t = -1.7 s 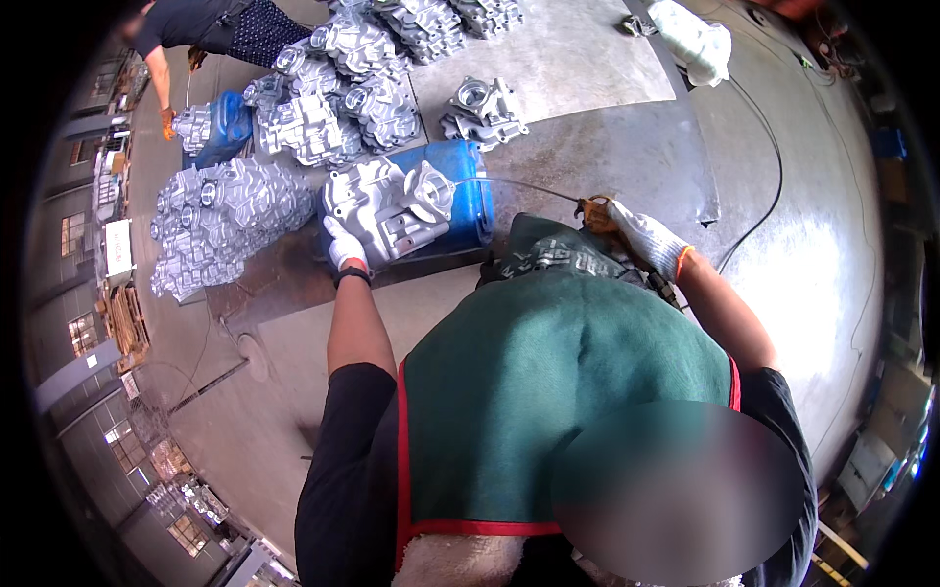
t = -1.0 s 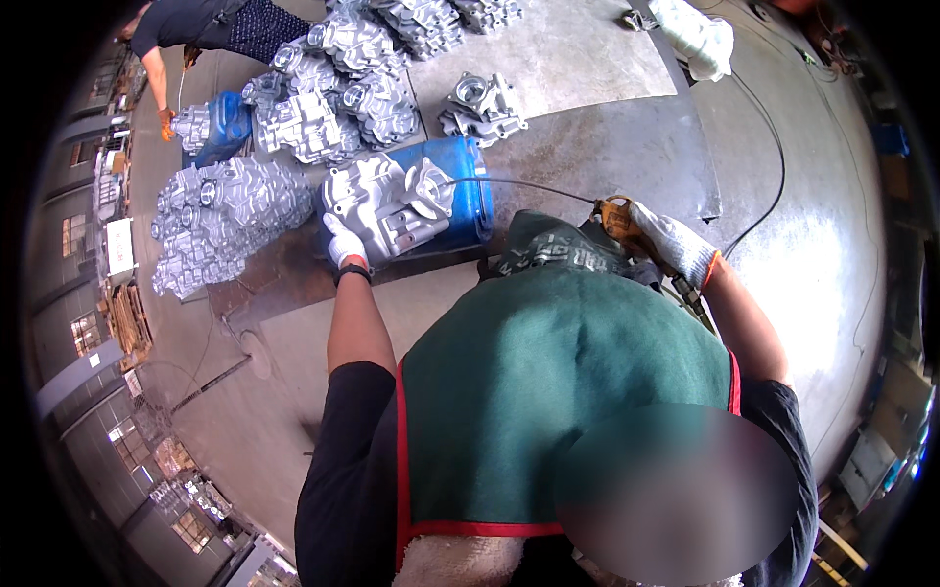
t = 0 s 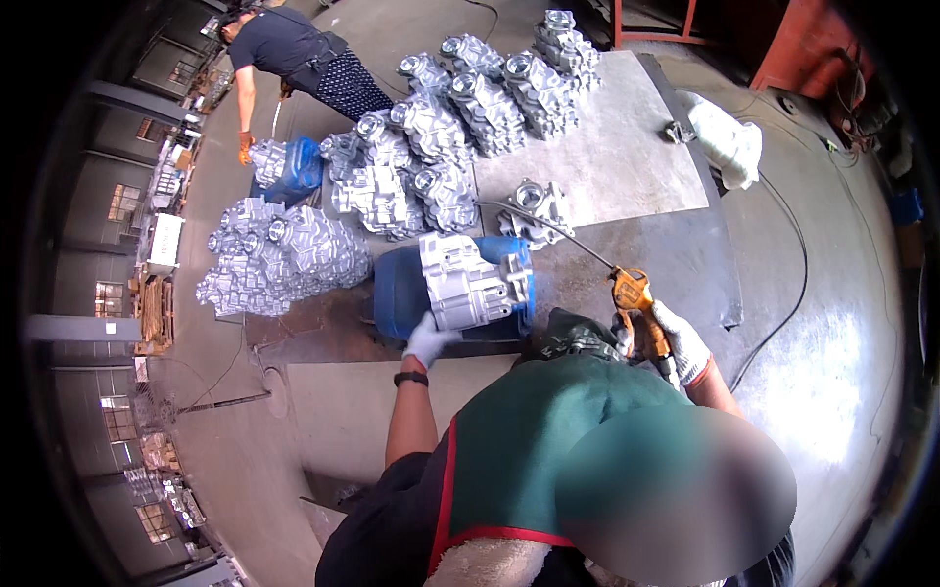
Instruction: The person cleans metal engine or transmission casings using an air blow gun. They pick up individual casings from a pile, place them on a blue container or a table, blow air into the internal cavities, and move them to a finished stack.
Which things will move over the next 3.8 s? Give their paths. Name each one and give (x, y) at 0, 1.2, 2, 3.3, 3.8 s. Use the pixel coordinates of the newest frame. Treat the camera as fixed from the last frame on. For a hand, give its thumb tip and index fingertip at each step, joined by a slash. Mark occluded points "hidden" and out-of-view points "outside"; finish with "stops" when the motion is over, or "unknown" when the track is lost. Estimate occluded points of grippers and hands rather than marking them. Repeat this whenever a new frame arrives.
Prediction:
orange air blow gun: (633, 295) (615, 329) (613, 324) (619, 327) (638, 327)
silver metal casing: (470, 282) (460, 275) (454, 276) (463, 268) (525, 280)
left hand: (460, 332)/(449, 308) (455, 257)/(438, 260) (450, 260)/(432, 262) (468, 264)/(448, 264) (520, 322)/(515, 320)
right hand: (654, 301)/(622, 311) (627, 317)/(611, 338) (627, 313)/(613, 339) (631, 319)/(624, 346) (653, 321)/(636, 348)

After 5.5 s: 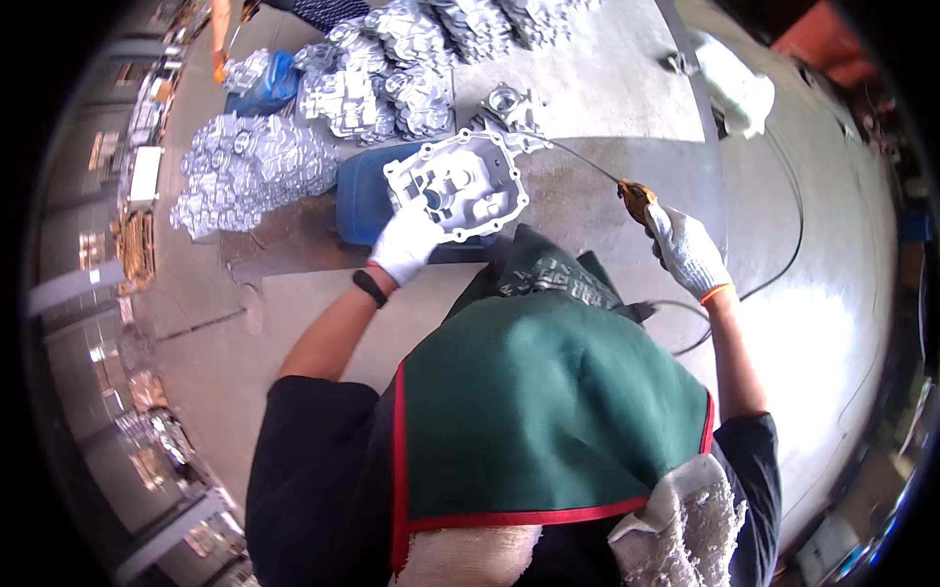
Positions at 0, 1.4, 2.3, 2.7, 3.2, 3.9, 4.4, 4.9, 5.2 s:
orange air blow gun: (637, 203) (535, 137) (572, 204) (570, 204) (486, 330) (515, 379) (551, 398) (641, 311) (665, 236)
silver metal casing: (458, 185) (408, 177) (363, 220) (423, 389) (576, 501) (598, 483) (543, 495) (543, 495) hidden
left hand: (436, 232)/(437, 227) (354, 173)/(366, 164) (358, 210)/(353, 216) (429, 376)/(422, 380) (564, 515)/(568, 521) (604, 487)/(610, 479) (549, 473)/(554, 467) (459, 400)/(466, 396) (445, 307)/(447, 307)
right hand: (647, 211)/(655, 232) (548, 116)/(528, 146) (569, 177)/(570, 215) (561, 219)/(563, 223) (463, 345)/(487, 342) (502, 376)/(523, 387) (553, 395)/(552, 399) (661, 306)/(634, 319) (668, 235)/(645, 255)

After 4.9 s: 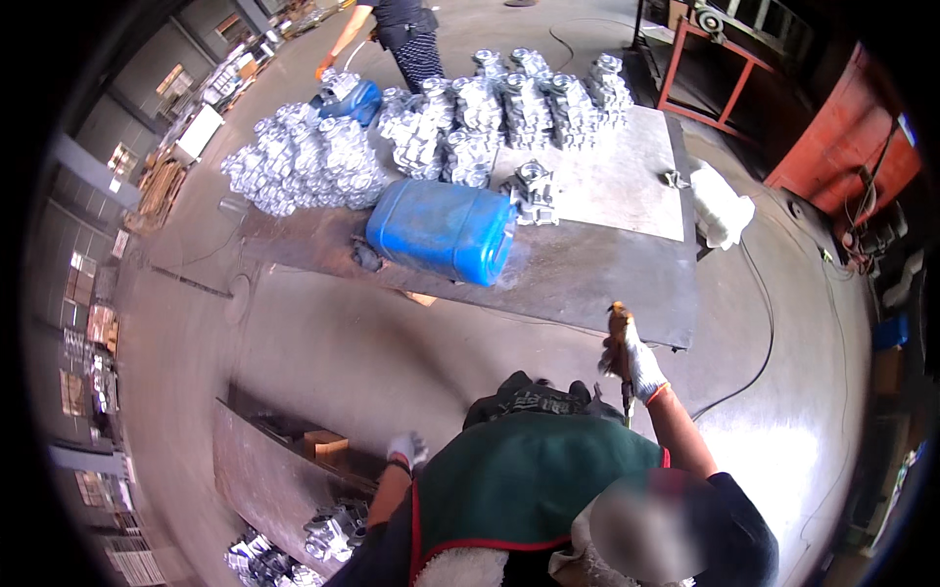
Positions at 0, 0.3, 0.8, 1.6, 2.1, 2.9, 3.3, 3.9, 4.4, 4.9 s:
orange air blow gun: (618, 329) (644, 270) (604, 243) (623, 303) (634, 346) (639, 213) (616, 218) (601, 286) (598, 272) (585, 273)
silver metal casing: (533, 192) (533, 192) (533, 192) (547, 218) (546, 170) (485, 201) (484, 206) (493, 214) (487, 219) (487, 219)
left hand: (421, 430)/(428, 431) (447, 319)/(449, 323) (492, 215)/(494, 219) (538, 221)/(550, 227) (538, 172)/(538, 175) (468, 204)/(465, 212) (439, 175)/(432, 178) (485, 202)/(467, 194) (482, 200)/(456, 196) (482, 199)/(454, 196)
right hand: (636, 320)/(612, 341) (646, 264)/(627, 288) (604, 237)/(593, 264) (569, 472)/(544, 486) (643, 347)/(618, 354) (650, 202)/(630, 218) (625, 211)/(624, 246) (609, 277)/(592, 304) (609, 267)/(592, 282) (595, 267)/(582, 281)

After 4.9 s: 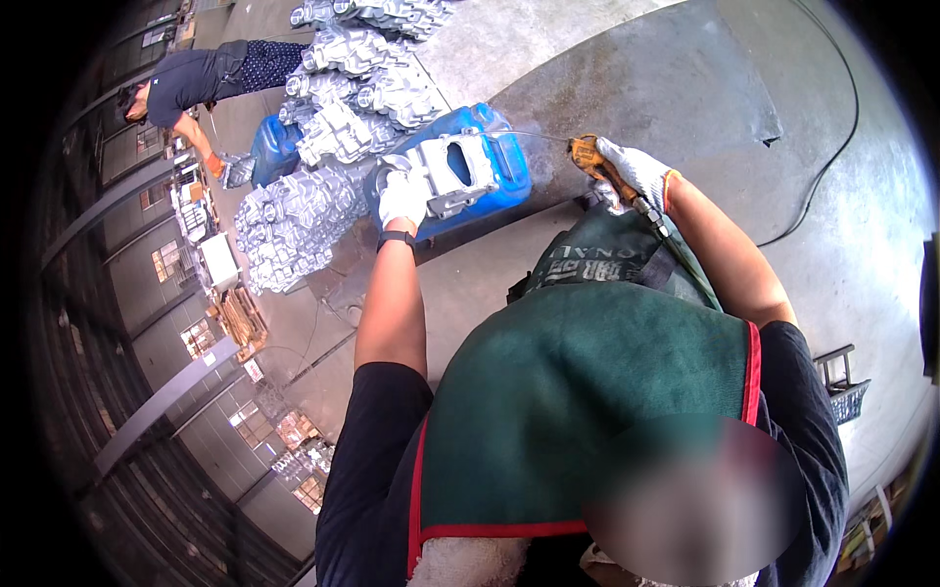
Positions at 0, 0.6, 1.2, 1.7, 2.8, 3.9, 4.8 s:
orange air blow gun: (590, 157) (588, 158) (587, 157) (593, 159) (607, 192) (594, 182) (574, 171)
left hand: (419, 164)/(397, 179) (419, 164)/(398, 176) (419, 164)/(396, 177) (419, 162)/(396, 176) (438, 183)/(398, 174) (440, 184)/(398, 173) (356, 177)/(356, 187)
right hand: (597, 139)/(594, 171) (596, 139)/(595, 175) (596, 140)/(598, 179) (602, 146)/(601, 186) (618, 175)/(616, 213) (604, 167)/(615, 210) (585, 161)/(604, 206)

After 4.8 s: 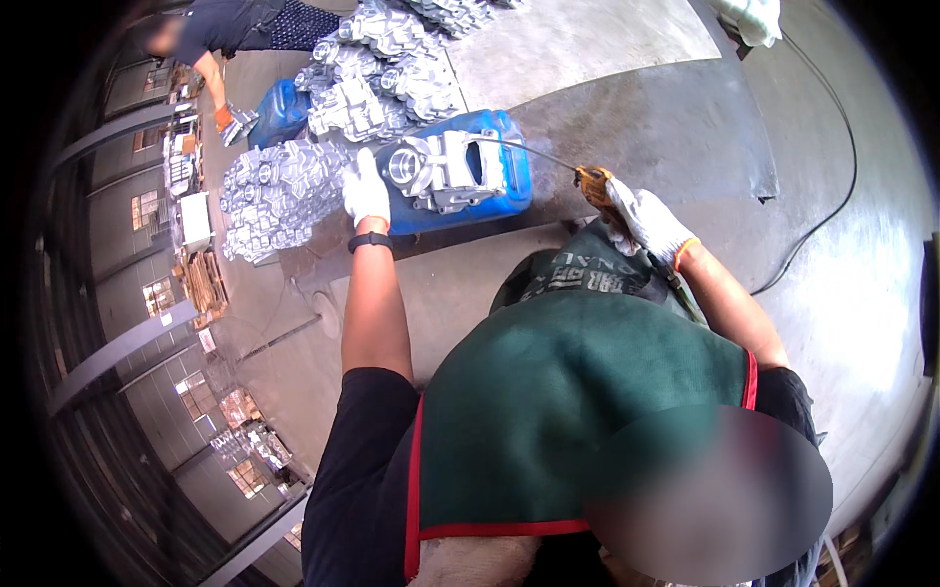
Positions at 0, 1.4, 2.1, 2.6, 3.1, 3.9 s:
orange air blow gun: (596, 189) (616, 192) (562, 196) (518, 204) (566, 197) (622, 193)
left hand: (372, 151)/(366, 162) (417, 194)/(395, 166) (424, 186)/(406, 171) (360, 210)/(326, 211) (361, 200)/(330, 202) (428, 184)/(420, 180)
right hand: (610, 182)/(617, 228) (628, 195)/(634, 236) (578, 205)/(598, 211) (528, 219)/(558, 208) (577, 210)/(603, 200) (635, 178)/(632, 226)

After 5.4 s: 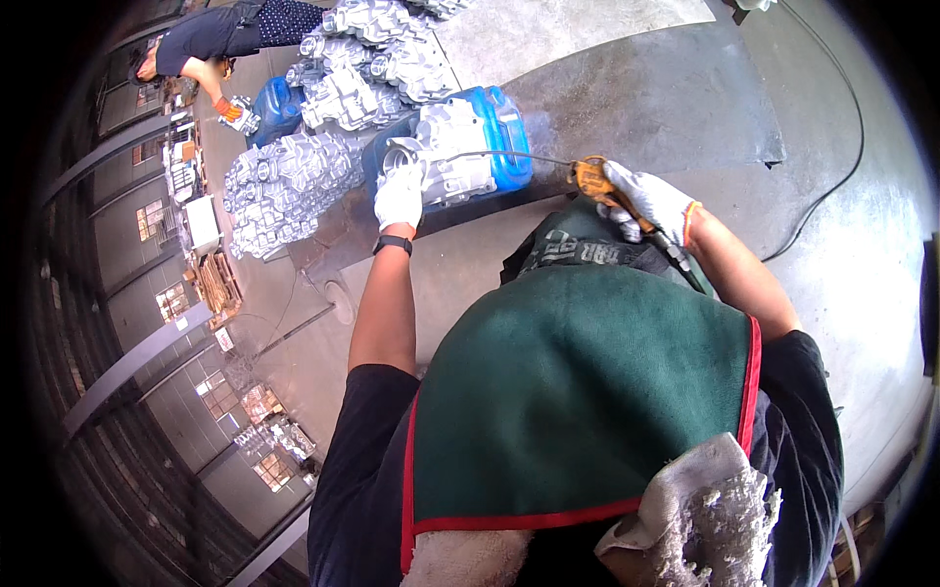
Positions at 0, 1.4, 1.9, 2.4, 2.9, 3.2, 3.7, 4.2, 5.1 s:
orange air blow gun: (593, 179) (579, 184) (579, 173) (574, 172) (570, 171) (570, 164) (586, 175) stops
silver metal casing: (442, 154) (443, 154) (445, 154) (445, 153) (443, 153) (443, 155) (417, 165) (404, 169) (445, 160)
left hand: (418, 171)/(412, 170) (417, 172)/(411, 170) (418, 178)/(414, 177) (417, 178)/(411, 174) (417, 177)/(411, 174) (425, 186)/(404, 174) (381, 202)/(377, 183) (369, 209)/(362, 190) (425, 193)/(410, 178)
right hand: (605, 168)/(599, 203) (589, 173)/(594, 212) (592, 156)/(574, 184) (587, 156)/(569, 186) (580, 156)/(572, 189) (580, 158)/(583, 197) (601, 182)/(615, 199) (591, 182)/(612, 198) (596, 160)/(592, 196)

